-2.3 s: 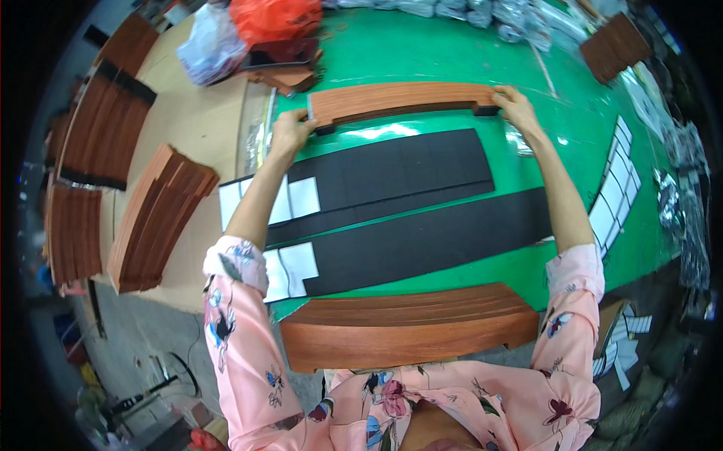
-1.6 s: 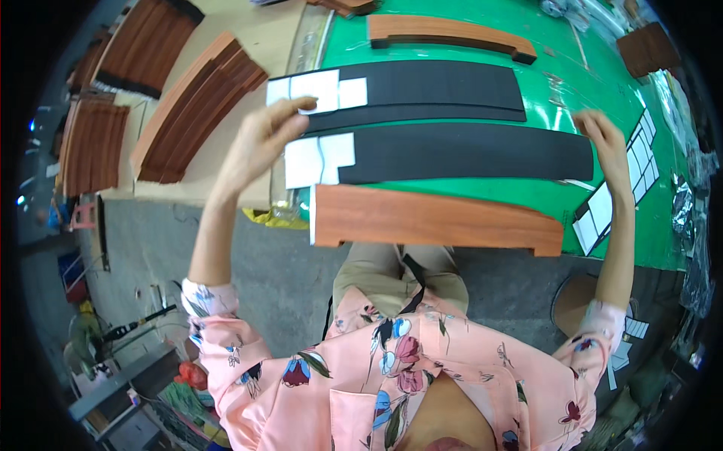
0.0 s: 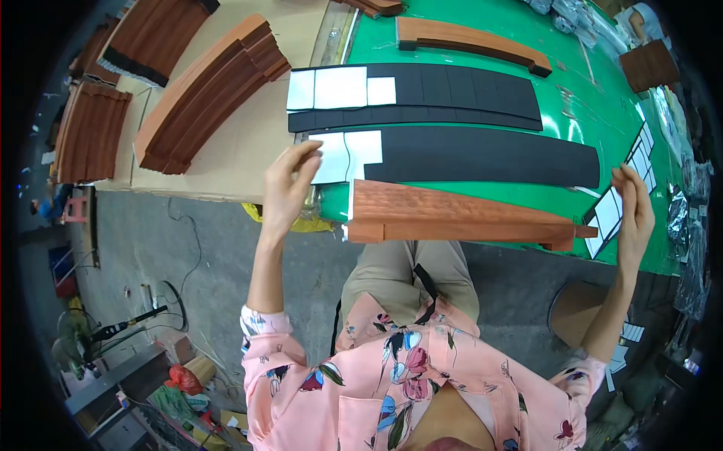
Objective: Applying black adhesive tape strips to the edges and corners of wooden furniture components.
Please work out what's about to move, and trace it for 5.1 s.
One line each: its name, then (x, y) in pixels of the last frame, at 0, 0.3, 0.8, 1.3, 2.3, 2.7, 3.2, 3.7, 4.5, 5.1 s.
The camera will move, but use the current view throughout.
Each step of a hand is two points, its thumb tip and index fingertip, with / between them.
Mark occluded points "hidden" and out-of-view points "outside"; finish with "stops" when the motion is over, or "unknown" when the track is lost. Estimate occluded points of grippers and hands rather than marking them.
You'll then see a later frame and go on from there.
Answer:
black adhesive pad: hidden (376, 67) (369, 69) (371, 72) (455, 106) (621, 227) (596, 235) (585, 229) (577, 226) (579, 222)
black adhesive pad: hidden (371, 173) (373, 177) (372, 176) (293, 147) (572, 209) (587, 169) (582, 168) (585, 178) (586, 173)
left hand: (323, 165)/(322, 146) (368, 174)/(373, 159) (368, 183)/(367, 168) (368, 179)/(367, 167) (325, 210)/(289, 152) (541, 260)/(568, 210) (556, 229)/(587, 176) (557, 228)/(584, 174) (559, 232)/(585, 181) (565, 224)/(583, 175)
right hand: (623, 189)/(617, 173) (437, 149)/(432, 142) (390, 89)/(389, 78) (395, 82)/(393, 78) (467, 104)/(450, 97) (616, 224)/(608, 206) (587, 237)/(593, 222) (581, 234)/(586, 220) stops

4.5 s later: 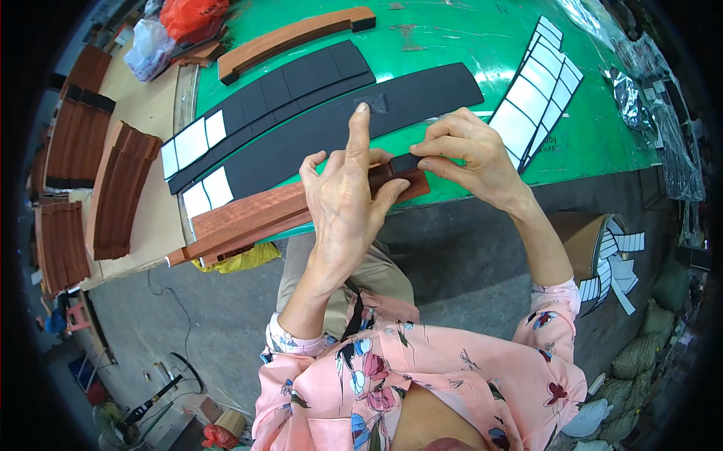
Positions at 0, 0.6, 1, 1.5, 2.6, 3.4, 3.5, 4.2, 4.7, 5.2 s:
curved wooden rail: (298, 211) (295, 207) (291, 204) (291, 204) (253, 223) (205, 260) (205, 260) (205, 257) (206, 251) hidden
black adhesive pad: (404, 163) (408, 156) (416, 165) (416, 165) (273, 224) (226, 260) (226, 260) (299, 218) (294, 216) hidden
black adhesive pad: (374, 104) (374, 97) (354, 134) (297, 211) (194, 261) (210, 329) (214, 330) (191, 251) stops
left hand: (392, 181)/(359, 108) (393, 168)/(363, 104) (364, 196)/(338, 134) (315, 294)/(290, 218) (189, 264)/(171, 245) (210, 332)/(193, 327) (211, 336)/(197, 329) (201, 257)/(188, 239) (203, 257)/(192, 238) unknown
right hand: (424, 168)/(418, 150) (435, 164)/(426, 150) (432, 162)/(436, 128) (305, 227)/(298, 201) (194, 263)/(191, 253) (221, 337)/(213, 319) (225, 337)/(217, 320) (205, 258)/(189, 246) stops

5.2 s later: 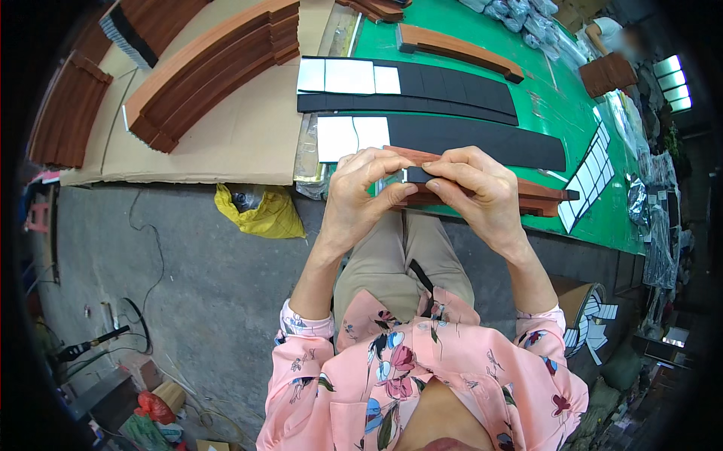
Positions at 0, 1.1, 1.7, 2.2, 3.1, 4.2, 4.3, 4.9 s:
curved wooden rail: hidden (508, 192) (510, 192) (512, 195) (507, 193) (491, 195) (492, 194) (519, 191)
black adhesive pad: (418, 175) (422, 172) (416, 174) (413, 172) (413, 171) (375, 167) (379, 167) (412, 173)
right hand: (435, 187)/(433, 167) (442, 187)/(438, 167) (432, 186)/(438, 168) (422, 187)/(421, 161) (421, 187)/(418, 161) (532, 193)/(542, 175) (571, 192)/(579, 177) (582, 204)/(580, 188)

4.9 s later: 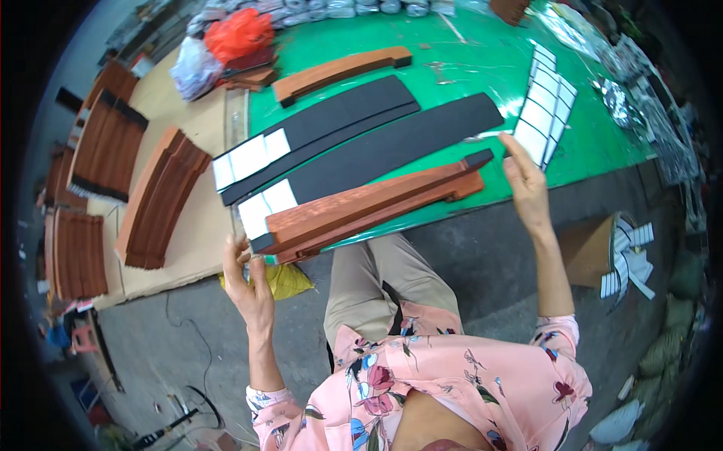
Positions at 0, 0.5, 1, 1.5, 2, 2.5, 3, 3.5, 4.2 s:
curved wooden rail: (375, 204) (371, 139) (345, 61) (348, 70) (339, 63) stops
curved wooden rail: (378, 220) (378, 220) (378, 220) (378, 220) (378, 220) (367, 204) (373, 214) (358, 223) (358, 223)
black adhesive pad: (479, 158) (498, 120) (417, 56) (414, 62) hidden hidden hidden hidden hidden
black adhesive pad: (262, 242) (255, 218) (278, 101) (290, 108) hidden hidden hidden hidden hidden
left hand: (252, 254)/(249, 239) (237, 203)/(240, 193) (274, 99)/(267, 92) (283, 102)/(275, 96) (251, 171)/(254, 157) (290, 266)/(273, 244) (276, 260)/(263, 245) (272, 259)/(255, 232) (299, 169)/(292, 151)
right hand: (505, 160)/(500, 141) (511, 105)/(503, 106) (426, 44)/(426, 46) (422, 54)/(424, 54) (475, 77)/(472, 79) (485, 183)/(485, 164) (496, 153)/(495, 158) (517, 133)/(505, 134) (287, 134)/(280, 127)

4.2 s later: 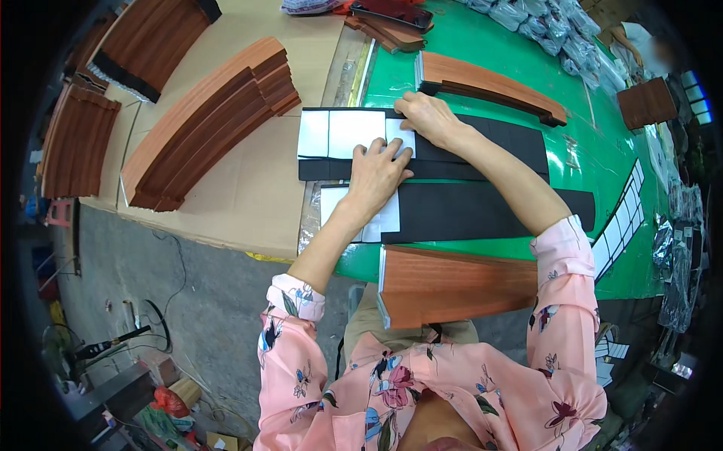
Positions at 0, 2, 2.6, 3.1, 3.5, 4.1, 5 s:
curved wooden rail: (469, 297) (469, 297) (469, 297) (469, 297) (469, 297) (474, 280) (480, 290)
black adhesive pad: (394, 114) (389, 176) (390, 176) (467, 273) (552, 300) (578, 284) (569, 284)
black adhesive pad: (391, 237) (384, 227) (351, 200) (359, 244) (387, 303) (583, 246) (582, 249)
left hand: (406, 175)/(408, 153) (377, 235)/(384, 221) (348, 216)/(348, 208) (383, 321)/(374, 284) (427, 350)/(415, 346) (555, 288)/(601, 267) (558, 288)/(596, 257)
right hand: (406, 125)/(401, 112) (388, 180)/(385, 181) (394, 170)/(386, 177) (467, 286)/(464, 263) (551, 315)/(560, 299) (581, 294)/(588, 283) (574, 291)/(580, 279)

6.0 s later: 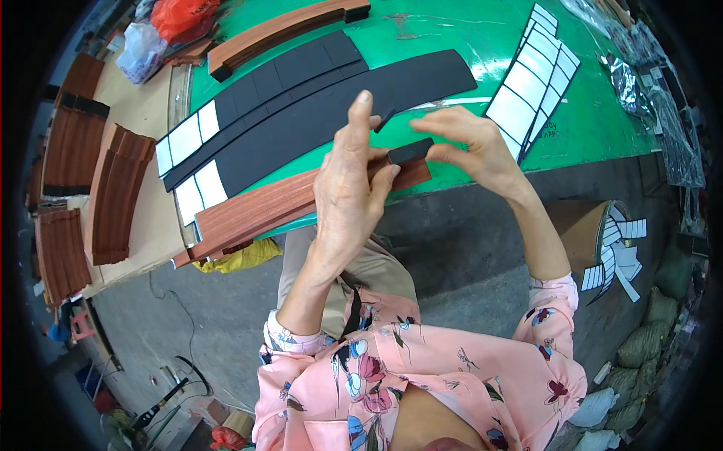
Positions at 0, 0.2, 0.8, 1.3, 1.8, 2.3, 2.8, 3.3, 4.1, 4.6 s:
curved wooden rail: (300, 210) (300, 207) (288, 204) (288, 204) (288, 204) (295, 200) (279, 210) (266, 216) (253, 226) (245, 235)
black adhesive pad: (410, 151) (414, 151) (415, 152) (415, 152) (415, 152) (388, 161) (365, 171) (351, 178) (340, 186) (343, 193)
black adhesive pad: (384, 120) (382, 120) (372, 111) (347, 188) (246, 261) (204, 241) (205, 244) (204, 243) (208, 239) (197, 242)
left hand: (387, 170)/(362, 96) (389, 159)/(339, 93) (364, 146)/(313, 86) (320, 255)/(236, 198) (234, 298)/(189, 273) (205, 257)/(162, 229) (206, 256)/(158, 227) (206, 255)/(161, 224) (204, 254)/(191, 249) (193, 259)/(174, 242)
right hand: (427, 157)/(418, 131) (438, 155)/(430, 130) (444, 141)/(444, 110) (343, 211)/(343, 181) (257, 269)/(236, 253) (208, 258)/(189, 243) (209, 252)/(194, 244) (208, 253)/(193, 244) (217, 255)/(198, 248) (264, 210)/(246, 186)

